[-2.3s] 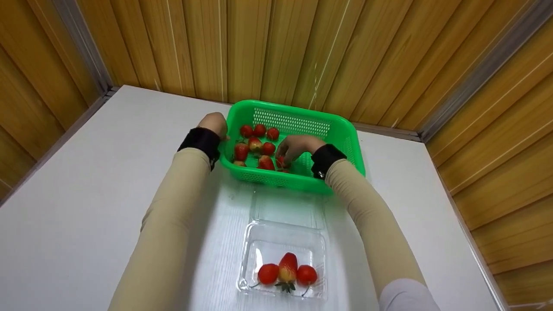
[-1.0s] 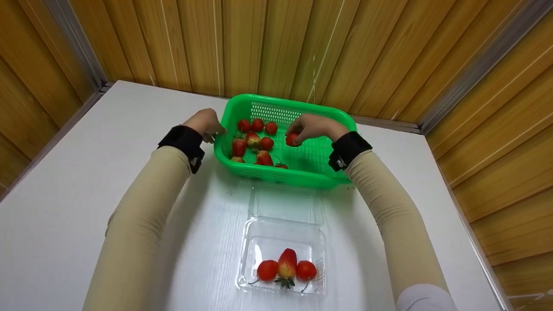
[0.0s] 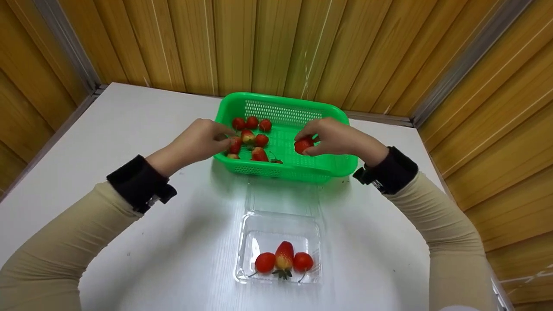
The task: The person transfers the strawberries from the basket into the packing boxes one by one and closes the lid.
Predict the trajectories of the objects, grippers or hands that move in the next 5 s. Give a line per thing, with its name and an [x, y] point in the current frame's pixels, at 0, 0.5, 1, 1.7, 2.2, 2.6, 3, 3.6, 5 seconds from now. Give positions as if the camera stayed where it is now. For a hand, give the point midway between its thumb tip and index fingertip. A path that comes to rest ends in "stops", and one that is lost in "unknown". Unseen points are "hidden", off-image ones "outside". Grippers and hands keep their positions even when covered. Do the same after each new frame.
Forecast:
small round red fruit with stem: [303, 145] [304, 186] [306, 228] [301, 248] [299, 249] [300, 248] [300, 249] [298, 244] [298, 244]
left hand: [238, 145] [242, 189] [243, 217] [250, 230] [251, 228] [252, 228] [252, 227] [230, 173] [222, 128]
right hand: [306, 152] [306, 195] [309, 238] [303, 255] [302, 255] [303, 256] [304, 256] [307, 215] [272, 127]

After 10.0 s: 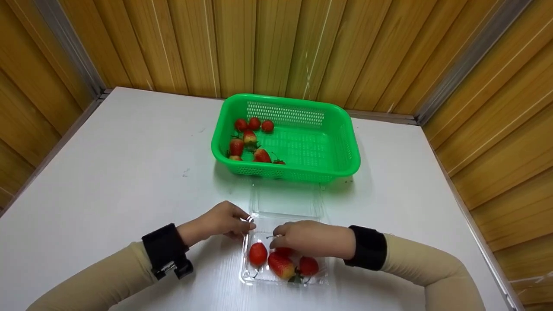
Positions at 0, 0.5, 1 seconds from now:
left hand: [259, 231] [248, 215] [232, 157]
right hand: [287, 255] [296, 245] [301, 183]

